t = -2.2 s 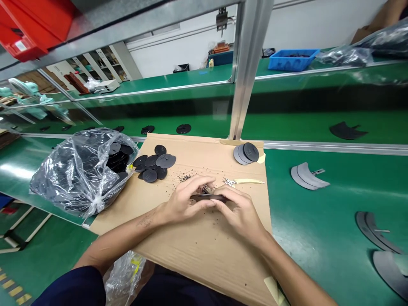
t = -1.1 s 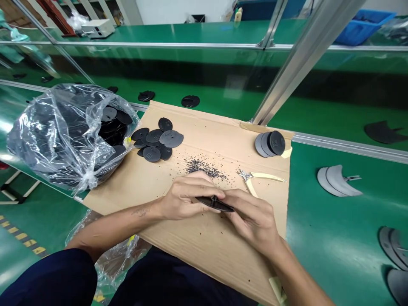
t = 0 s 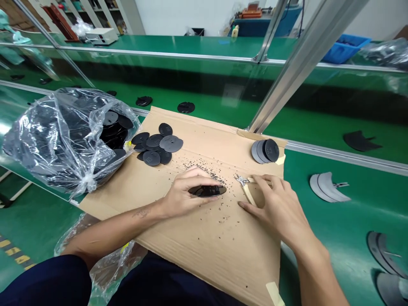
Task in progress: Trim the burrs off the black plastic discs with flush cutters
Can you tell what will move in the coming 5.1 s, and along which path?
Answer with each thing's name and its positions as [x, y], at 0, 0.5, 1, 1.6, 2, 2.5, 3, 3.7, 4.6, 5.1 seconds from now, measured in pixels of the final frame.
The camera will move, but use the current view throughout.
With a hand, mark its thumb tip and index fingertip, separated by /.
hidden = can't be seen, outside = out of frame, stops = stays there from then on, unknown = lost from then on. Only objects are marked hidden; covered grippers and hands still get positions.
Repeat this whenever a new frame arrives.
black plastic disc assembly: [208, 190] [208, 186] [211, 189] [207, 191] [201, 178] [206, 186] [207, 196] [208, 192] [226, 116] [208, 114]
yellow-handled flush cutters: [246, 184] [240, 187] [233, 197] [236, 191] [238, 186] [235, 202] [229, 200] [234, 193] [244, 185] [242, 185]
left hand: [218, 197]/[221, 185] [217, 189]/[216, 182] [217, 195]/[220, 185] [218, 197]/[226, 182] [207, 167]/[208, 167] [215, 192]/[208, 181] [215, 204]/[209, 186] [216, 201]/[212, 184] [236, 117]/[237, 111] [269, 152]/[269, 146]
right hand: [239, 195]/[248, 175] [240, 192]/[237, 181] [230, 202]/[228, 187] [235, 193]/[237, 180] [235, 192]/[238, 176] [231, 206]/[227, 187] [228, 202]/[226, 189] [233, 195]/[233, 186] [236, 192]/[254, 186] [245, 187]/[254, 182]

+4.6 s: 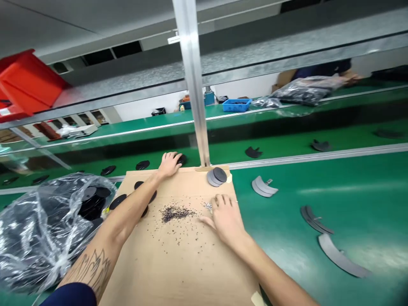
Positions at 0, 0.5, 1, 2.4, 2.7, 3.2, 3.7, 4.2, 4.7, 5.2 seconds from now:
black plastic disc assembly: [180, 160] [167, 162] stops
yellow-handled flush cutters: [210, 207] [209, 208] [218, 201] stops
black plastic disc assembly: [217, 177] [216, 177] [195, 210] [196, 225] [192, 223] [193, 223] [191, 220] [193, 218] [191, 222] [190, 224]
left hand: [183, 159]/[183, 156] [212, 175]/[211, 171] [188, 210]/[189, 202] [174, 227]/[179, 229] [171, 225]/[173, 230] [173, 226]/[172, 236] [172, 224]/[173, 233] [174, 225]/[176, 229] [172, 224]/[176, 225] [168, 221]/[174, 222]
right hand: [199, 214]/[212, 204] [203, 206]/[210, 200] [192, 212]/[197, 201] [184, 224]/[187, 192] [190, 214]/[188, 191] [196, 209]/[185, 198] [189, 210]/[183, 198] [190, 209]/[185, 199] [191, 207]/[186, 194] [188, 206]/[182, 202]

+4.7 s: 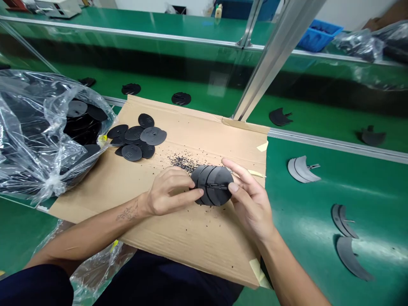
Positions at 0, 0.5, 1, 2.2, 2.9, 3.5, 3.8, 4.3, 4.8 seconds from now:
black plastic disc assembly: [212, 185] [210, 187] [206, 181] [201, 185] [199, 183] [200, 186] [199, 186] [199, 186] [201, 183]
left hand: [196, 189]/[201, 192] [191, 183]/[200, 188] [196, 175]/[201, 174] [203, 184]/[205, 177] [202, 185]/[204, 173] [201, 189]/[204, 176] stops
right hand: [229, 180]/[221, 157] [225, 176]/[213, 166] [213, 181]/[219, 203] [208, 186]/[208, 173] [220, 183]/[212, 171] [223, 182]/[213, 171] [221, 184]/[212, 174] [220, 185]/[212, 173] [218, 185]/[214, 176]

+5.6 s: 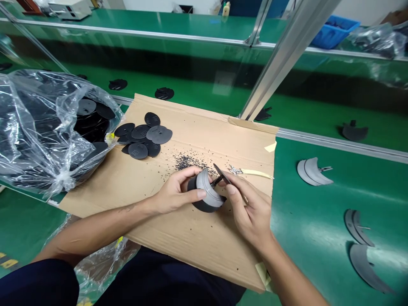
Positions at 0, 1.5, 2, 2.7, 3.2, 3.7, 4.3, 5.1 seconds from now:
left hand: [207, 194]/[210, 180] [207, 193]/[212, 180] [201, 196]/[216, 191] [201, 194]/[215, 184] [205, 196]/[215, 180] [208, 187]/[210, 177] [211, 188]/[210, 174] [210, 190]/[213, 178]
right hand: [229, 186]/[220, 170] [225, 189]/[220, 171] [220, 193]/[221, 180] [224, 191]/[223, 190] [223, 191]/[223, 190] [216, 186]/[215, 175] [213, 191]/[216, 170] [228, 183]/[213, 176]

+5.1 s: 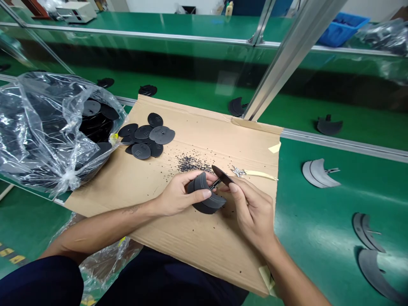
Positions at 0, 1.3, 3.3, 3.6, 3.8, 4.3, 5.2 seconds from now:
black plastic disc assembly: [208, 191] [211, 192] [253, 170] [259, 165] [261, 164] [266, 164] [269, 161]
curved black plastic piece with stem: [237, 107] [237, 107] hidden [219, 114] [223, 143] [229, 188] [239, 180]
black oval plastic disc: [162, 134] [162, 134] [162, 134] [162, 134] [162, 134] [162, 134] [176, 138]
right hand: [231, 184]/[215, 177] [232, 181]/[218, 182] [279, 169]/[271, 163] [286, 161]/[279, 151] [284, 164]/[282, 148] [265, 171]/[261, 157] [235, 178]/[233, 163]

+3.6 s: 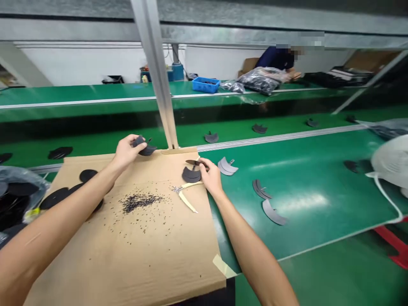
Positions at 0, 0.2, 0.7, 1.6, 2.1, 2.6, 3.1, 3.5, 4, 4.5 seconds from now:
curved black plastic piece with stem: [145, 147] [148, 167] [151, 198] [162, 189] [157, 195] [149, 200] [147, 199] [147, 200] [143, 208] [141, 208]
black oval plastic disc: [95, 182] [95, 182] [95, 182] [103, 179] [128, 182] [125, 191] [125, 191] [120, 192] [144, 202] [146, 203]
left hand: [146, 143]/[142, 141] [149, 160]/[144, 159] [158, 191]/[154, 189] [109, 176]/[107, 173] [117, 193]/[121, 186] [123, 195]/[116, 184] [122, 195]/[119, 186] [118, 196]/[115, 187] [145, 199]/[147, 188] [146, 205]/[147, 194]
right hand: [200, 163]/[195, 158] [200, 165]/[196, 156] [181, 175]/[178, 167] [161, 189]/[163, 179] [158, 196]/[159, 186] [153, 204]/[149, 192] [153, 204]/[147, 194] [152, 203]/[148, 194] [147, 207]/[150, 210] [148, 207]/[139, 201]

